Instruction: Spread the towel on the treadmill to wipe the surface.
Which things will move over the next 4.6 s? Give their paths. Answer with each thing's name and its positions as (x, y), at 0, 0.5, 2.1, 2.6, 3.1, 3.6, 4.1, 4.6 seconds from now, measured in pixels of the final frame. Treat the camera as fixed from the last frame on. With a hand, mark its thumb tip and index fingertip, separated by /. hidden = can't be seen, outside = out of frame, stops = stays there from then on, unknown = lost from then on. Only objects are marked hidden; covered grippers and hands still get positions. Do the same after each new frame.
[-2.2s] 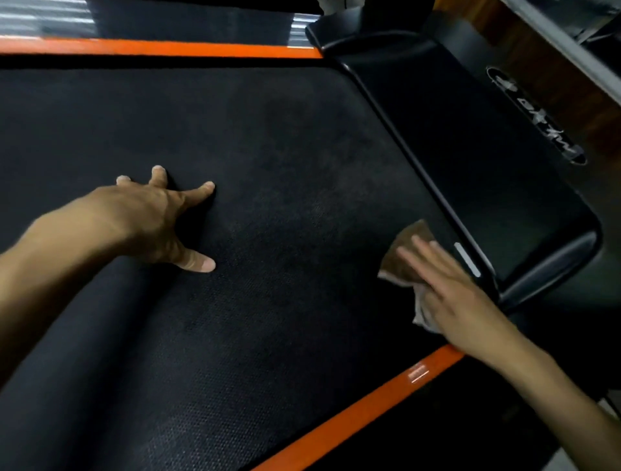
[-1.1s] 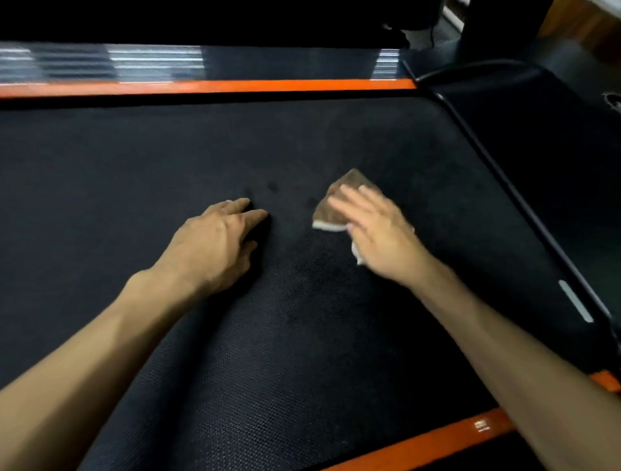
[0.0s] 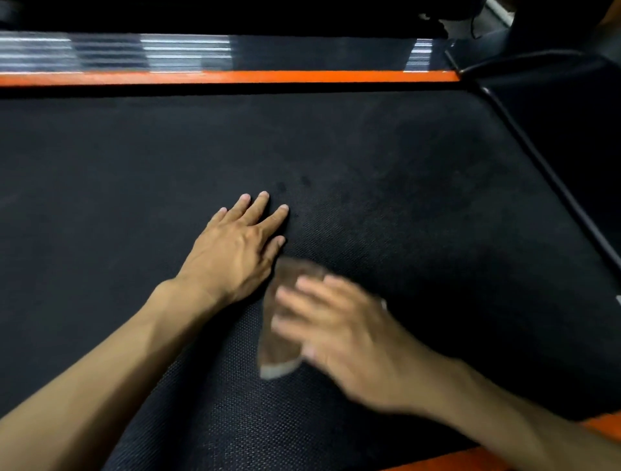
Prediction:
brown and white towel: (293, 311) (381, 213) (286, 269) (275, 262) (289, 283) (223, 352) (371, 143) (280, 225)
left hand: (280, 235)/(284, 200) (280, 236)/(284, 200) (249, 215)/(256, 179) stops
right hand: (300, 363)/(278, 337) (387, 231)/(372, 212) (311, 284)/(283, 266) (283, 290)/(266, 273) (312, 291)/(288, 276) (256, 365)/(226, 348) (379, 147)/(378, 135) (302, 231)/(283, 213)

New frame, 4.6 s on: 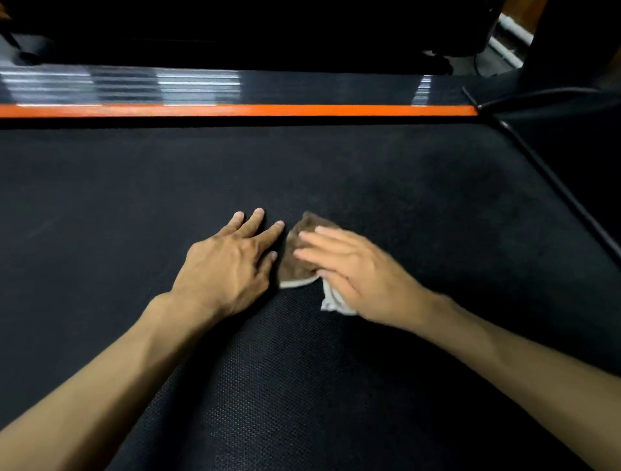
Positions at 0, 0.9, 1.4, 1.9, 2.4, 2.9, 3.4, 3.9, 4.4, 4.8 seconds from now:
brown and white towel: (309, 256) (338, 193) (370, 144) (346, 143) (256, 148) (305, 149) (238, 294) (266, 234) (238, 329) (255, 301)
left hand: (277, 246)/(286, 210) (277, 253)/(274, 206) (280, 251)/(278, 204) (278, 250)/(277, 202) (278, 249)/(276, 203) (275, 248)/(272, 204) (208, 236)/(212, 209) (209, 243)/(214, 211) (207, 245)/(213, 212) (188, 274)/(201, 232)
right hand: (332, 264)/(311, 244) (350, 208)/(333, 191) (354, 163)/(360, 143) (346, 152)/(347, 130) (264, 154)/(251, 140) (312, 157)/(300, 138) (270, 292)/(241, 274) (282, 253)/(263, 230) (277, 327)/(242, 304) (274, 346)/(239, 310)

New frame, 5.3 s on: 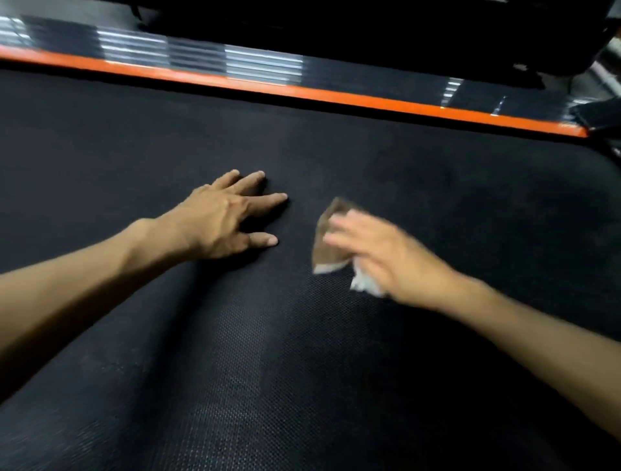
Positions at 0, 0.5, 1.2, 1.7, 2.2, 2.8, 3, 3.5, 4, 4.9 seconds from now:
brown and white towel: (338, 243) (268, 296) (344, 176) (209, 411) (345, 186) (292, 200) (339, 148) (291, 177) (286, 150) (270, 166)
left hand: (279, 243)/(285, 198) (250, 216)/(265, 189) (247, 218)/(263, 191) (244, 217)/(262, 189) (244, 217)/(263, 189) (240, 214)/(258, 185) (238, 214)/(254, 182) (223, 212)/(233, 172) (220, 206)/(234, 174) (224, 211)/(226, 180)
right hand: (355, 255)/(336, 236) (279, 348)/(252, 312) (351, 192)/(342, 172) (243, 411)/(203, 394) (354, 207)/(349, 182) (305, 233)/(291, 203) (349, 156)/(343, 137) (314, 184)/(295, 163) (292, 174)/(281, 152) (296, 175)/(274, 155)

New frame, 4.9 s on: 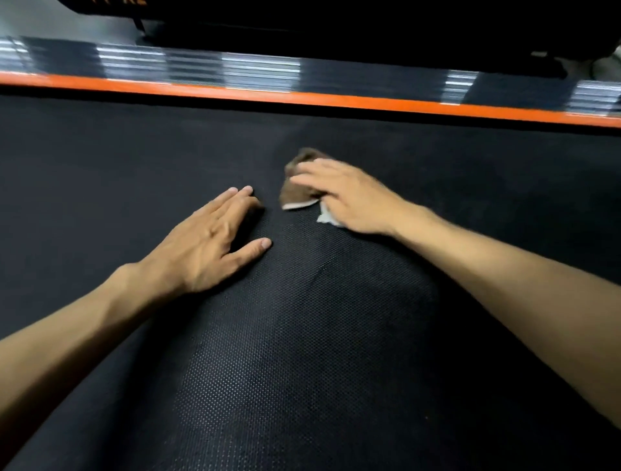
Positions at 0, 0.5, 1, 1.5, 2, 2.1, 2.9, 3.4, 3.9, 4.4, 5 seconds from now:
brown and white towel: (307, 185) (248, 277) (345, 197) outside outside outside (221, 223) (164, 300) (164, 261) (273, 134) (210, 169)
left hand: (271, 243)/(264, 204) (214, 236)/(215, 210) (199, 255)/(205, 221) (196, 260)/(204, 224) (188, 254)/(203, 221) (189, 256)/(203, 223) (145, 241)/(153, 205) (158, 231)/(162, 199) (147, 217)/(138, 179) (145, 235)/(141, 204) (143, 247)/(144, 209)
right hand: (337, 193)/(309, 172) (268, 336)/(246, 283) (352, 223)/(342, 196) outside outside outside (235, 258)/(212, 221) (197, 289)/(170, 267) (180, 295)/(157, 270) (274, 156)/(275, 135) (233, 183)/(216, 158)

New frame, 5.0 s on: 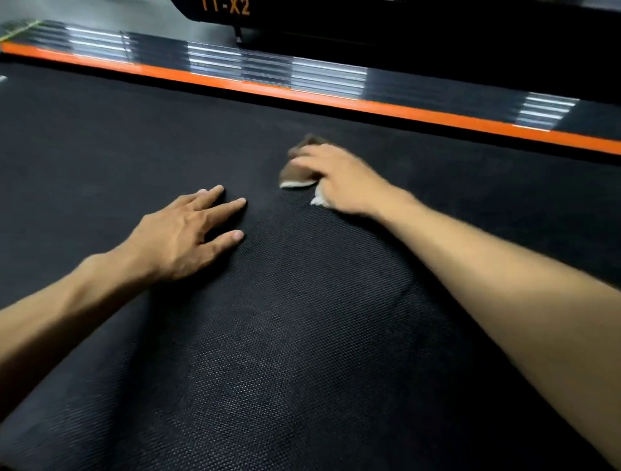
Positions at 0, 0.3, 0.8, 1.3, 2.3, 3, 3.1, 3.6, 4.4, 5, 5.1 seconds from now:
brown and white towel: (304, 169) (376, 147) (208, 374) (323, 272) (329, 211) (215, 259) (267, 212) (218, 240) (285, 172) (160, 271) (101, 349)
left hand: (245, 233)/(245, 198) (240, 233)/(248, 199) (217, 267)/(238, 221) (220, 346)/(231, 268) (207, 341)/(227, 265) (147, 257)/(175, 243) (148, 253)/(175, 241) (164, 230)/(176, 230) (99, 282)/(136, 232) (112, 285)/(139, 236) (123, 284)/(138, 235)
right hand: (324, 185)/(310, 160) (376, 169)/(371, 148) (260, 397)/(214, 365) (350, 291)/(310, 261) (341, 229)/(325, 200) (246, 273)/(218, 241) (282, 230)/(264, 200) (243, 256)/(214, 228) (303, 182)/(286, 157) (175, 332)/(146, 288) (128, 396)/(83, 357)

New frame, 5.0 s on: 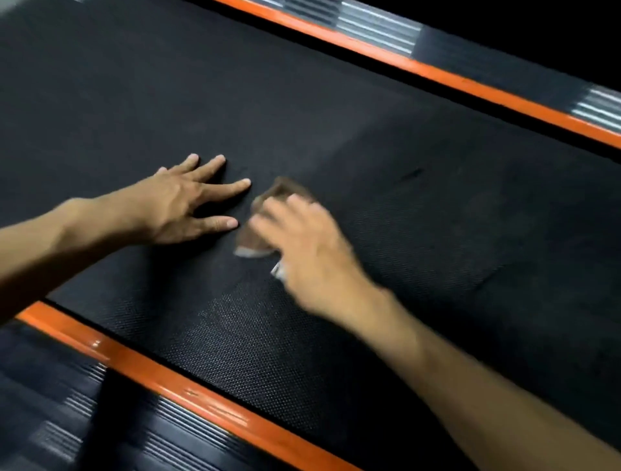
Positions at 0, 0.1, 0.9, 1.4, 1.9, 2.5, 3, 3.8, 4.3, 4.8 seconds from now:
brown and white towel: (271, 219) (226, 278) (147, 302) (189, 311) (202, 192) (190, 244) (398, 103) (369, 88) (144, 233) (298, 83)
left hand: (239, 225)/(249, 182) (239, 225)/(248, 181) (153, 208)/(164, 168) (133, 202)/(147, 168) (149, 184)/(158, 154) (204, 159)/(208, 122) (218, 188)/(237, 151) (199, 201)/(233, 162) (137, 123)/(147, 100) (121, 161)/(143, 139)
right hand: (279, 275)/(257, 232) (248, 320)/(211, 282) (165, 349)/(132, 326) (204, 337)/(159, 312) (209, 219)/(199, 202) (216, 265)/(187, 245) (388, 124)/(391, 108) (364, 104)/(365, 88) (174, 263)/(137, 242) (281, 112)/(286, 91)

